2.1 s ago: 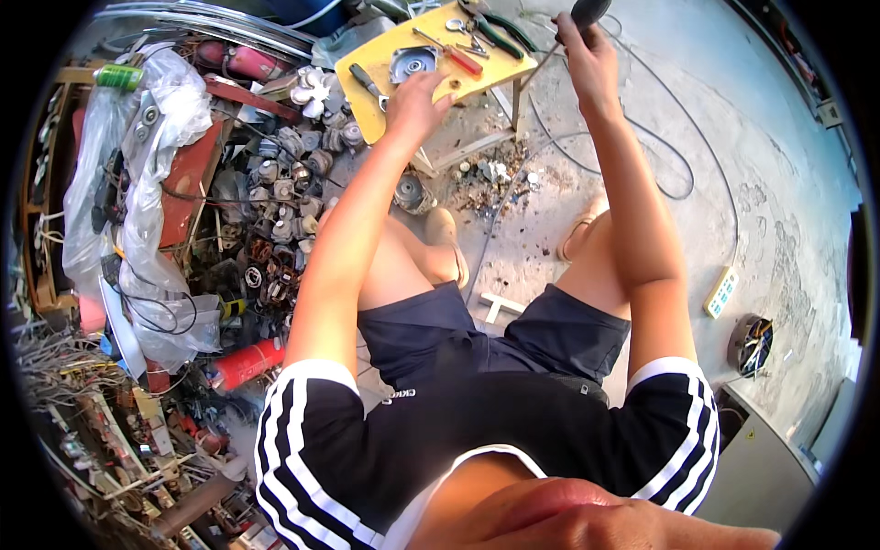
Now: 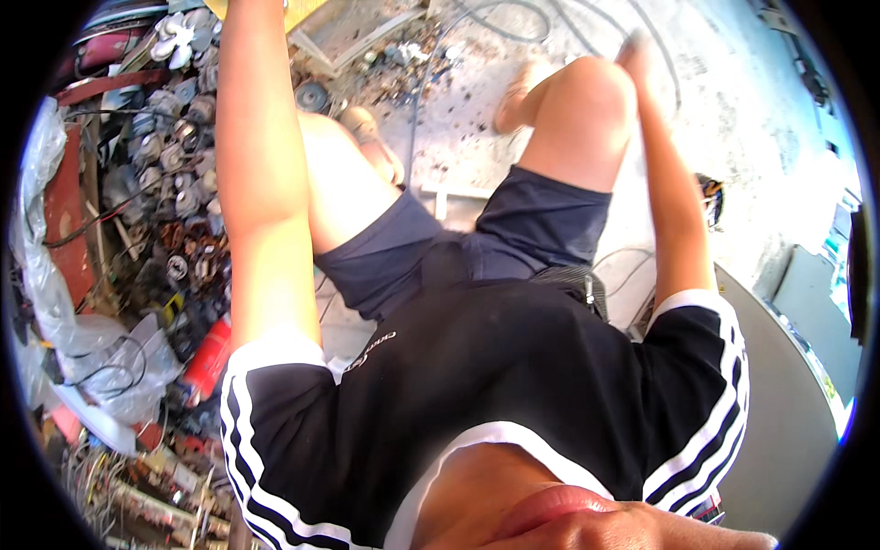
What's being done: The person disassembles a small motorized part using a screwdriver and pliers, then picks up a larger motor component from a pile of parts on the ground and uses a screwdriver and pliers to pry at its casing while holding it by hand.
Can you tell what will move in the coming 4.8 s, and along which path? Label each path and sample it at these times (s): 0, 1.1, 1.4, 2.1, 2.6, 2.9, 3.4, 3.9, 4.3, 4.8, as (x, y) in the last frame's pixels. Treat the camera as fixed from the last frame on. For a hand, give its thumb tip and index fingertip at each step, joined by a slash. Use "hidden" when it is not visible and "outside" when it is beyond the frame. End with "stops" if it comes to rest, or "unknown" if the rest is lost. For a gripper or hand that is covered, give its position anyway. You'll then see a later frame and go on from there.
right hand: (637, 38)/(649, 32) outside outside outside outside outside outside outside outside outside

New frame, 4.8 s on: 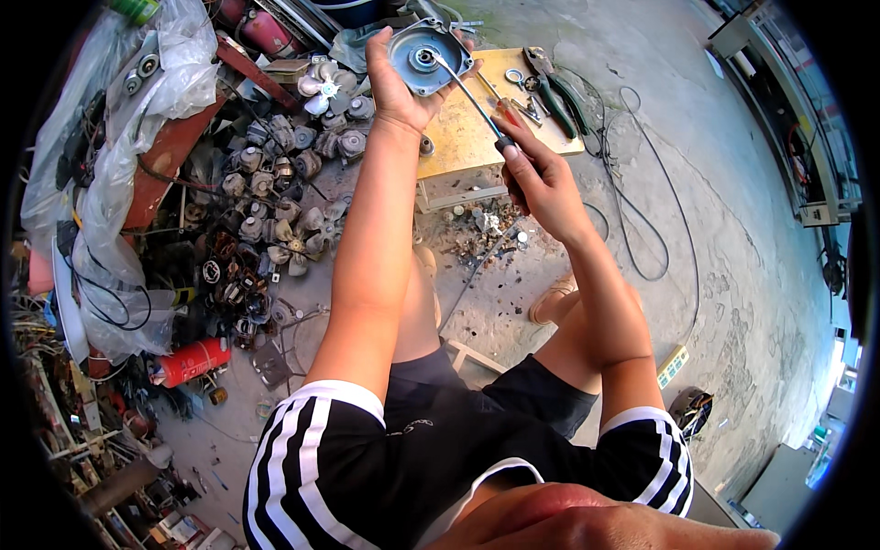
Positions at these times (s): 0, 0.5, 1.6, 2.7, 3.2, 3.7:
gray metal motor end cover: (425, 58) (449, 57) (458, 73) (457, 65) (465, 75) (459, 70)
left hand: (382, 29)/(445, 27) (410, 23)/(471, 26) (444, 38)/(466, 47) (427, 26)/(478, 39) (463, 39)/(479, 47) (447, 38)/(473, 44)
right hand: (506, 150)/(493, 126) (522, 145)/(505, 129) (485, 160)/(488, 123) (510, 159)/(505, 124) (511, 160)/(505, 121) (490, 156)/(484, 126)

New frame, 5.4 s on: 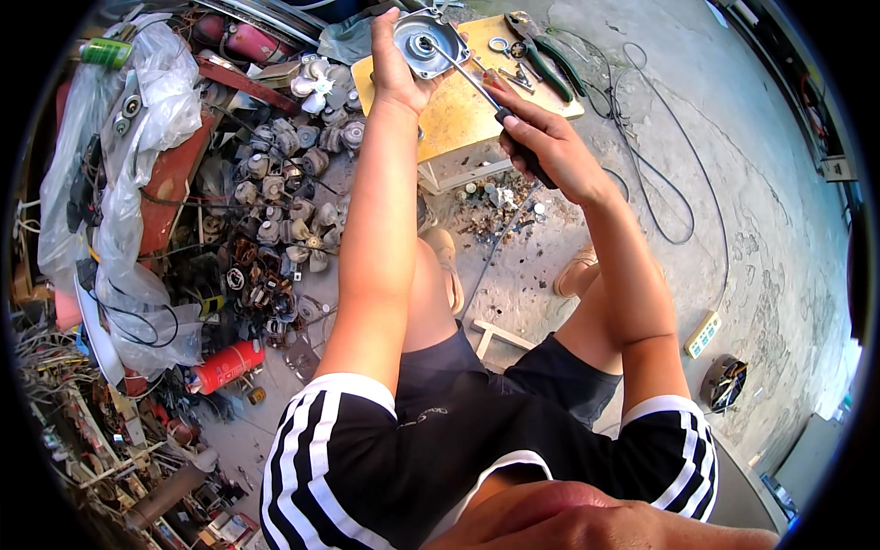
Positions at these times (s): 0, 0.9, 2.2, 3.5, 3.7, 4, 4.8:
gray metal motor end cover: (425, 44) (429, 38) (416, 40) (449, 46) (452, 51) (449, 56) (432, 43)
long black-handled screwdriver: (500, 111) (496, 112) (488, 112) (489, 118) (492, 127) (491, 129) (507, 118)
left hand: (383, 10)/(427, 10) (388, 10)/(446, 2) (369, 14)/(425, 3) (421, 14)/(460, 14) (430, 21)/(460, 18) (429, 24)/(455, 25) (391, 9)/(445, 6)
right hand: (508, 119)/(487, 94) (521, 115)/(487, 91) (500, 111)/(472, 88) (490, 125)/(480, 95) (485, 134)/(482, 100) (486, 141)/(483, 102) (509, 133)/(496, 96)

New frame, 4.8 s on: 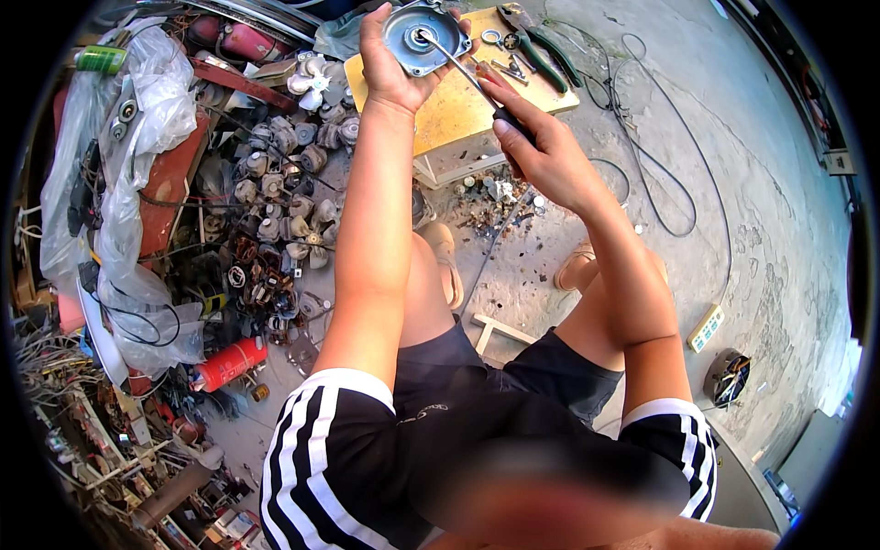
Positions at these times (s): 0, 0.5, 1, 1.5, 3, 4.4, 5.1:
gray metal motor end cover: (421, 37) (448, 47) (450, 39) (442, 49) (422, 41) (416, 67) (390, 41)
long black-handled screwdriver: (498, 110) (494, 112) (483, 115) (489, 129) (489, 106) (466, 111) (478, 105)
left hand: (378, 5)/outside (424, 14)/(452, 16) (424, 8)/(463, 13) (403, 21)/(454, 18) (388, 12)/(432, 4) (395, 29)/(417, 38) (345, 13)/(398, 1)
right hand: (500, 125)/(486, 88) (497, 132)/(489, 94) (482, 120)/(472, 92) (501, 122)/(469, 100) (497, 102)/(468, 97) (474, 132)/(464, 93) (489, 105)/(465, 88)

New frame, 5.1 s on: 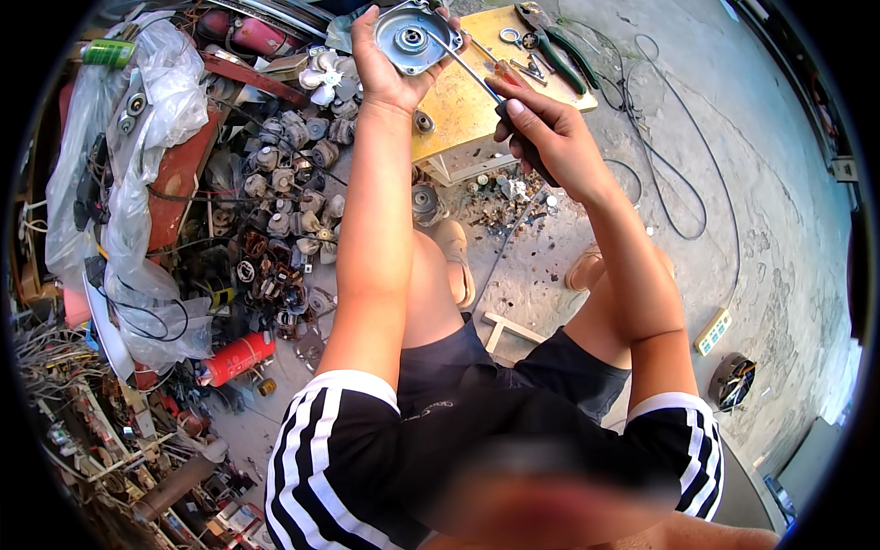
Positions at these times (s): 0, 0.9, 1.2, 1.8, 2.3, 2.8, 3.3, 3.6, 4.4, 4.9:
gray metal motor end cover: (411, 37) (445, 33) (456, 35) (465, 46) (416, 57) (439, 58) (494, 60) (492, 50) (481, 51) (490, 53)
long black-handled screwdriver: (500, 104) (511, 101) (506, 106) (490, 114) (501, 104) (533, 85) (557, 98) (581, 100) (566, 96) (586, 80)
silver retaining ring: hidden hidden hidden hidden (471, 56) (520, 44) hidden hidden hidden hidden
dark toothed spring washer: hidden hidden hidden hidden hidden (461, 61) (516, 66) (508, 54) (504, 51) (514, 51)
left hand: (365, 7)/outside (407, 5)/outside (420, 7)/(456, 8) (438, 16)/(461, 20) (364, 25)/(412, 30) (387, 19)/(459, 35) (451, 9)/(518, 43) (446, 6)/(501, 29) (466, 30)/(483, 32) (474, 32)/(491, 35)
right hand: (512, 105)/(488, 87) (538, 97)/(495, 81) (526, 95)/(494, 72) (489, 115)/(482, 86) (501, 114)/(491, 86) (528, 83)/(526, 68) (563, 97)/(546, 83) (588, 105)/(569, 86) (571, 114)/(565, 84) (554, 79)/(570, 84)

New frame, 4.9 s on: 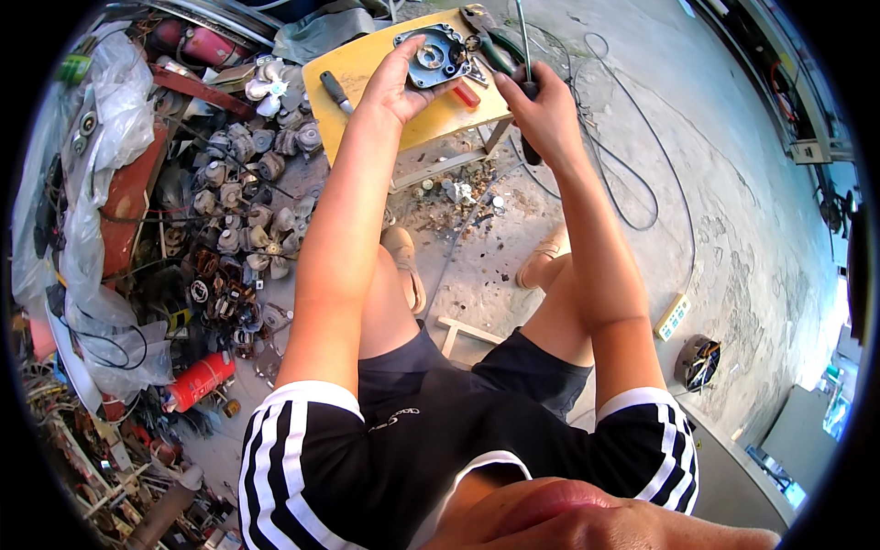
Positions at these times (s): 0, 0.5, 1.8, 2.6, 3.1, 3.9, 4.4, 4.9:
gray metal motor end cover: (432, 56) (457, 51) (455, 39) (488, 105) (404, 96) stops
long black-handled screwdriver: (529, 80) (531, 64) (527, 68) (606, 99) (546, 111) (541, 125) (543, 125) (535, 132)
dark toothed spring washer: (458, 54) (485, 52) (489, 55) (566, 75) (501, 93) (498, 116) (491, 119) (495, 132)
left hand: (418, 36)/(435, 38) (426, 15)/(465, 27) (429, 12)/(451, 14) (482, 85)/(487, 78) (412, 56)/(390, 62) (500, 140)/(507, 98) (495, 141)/(491, 104) (498, 153)/(495, 114)
right hand: (496, 80)/(514, 84) (497, 56)/(505, 60) (497, 60)/(505, 67) (575, 79)/(574, 85) (519, 94)/(517, 101) (515, 113)/(511, 122) (513, 127)/(516, 132) (501, 139)/(509, 134)

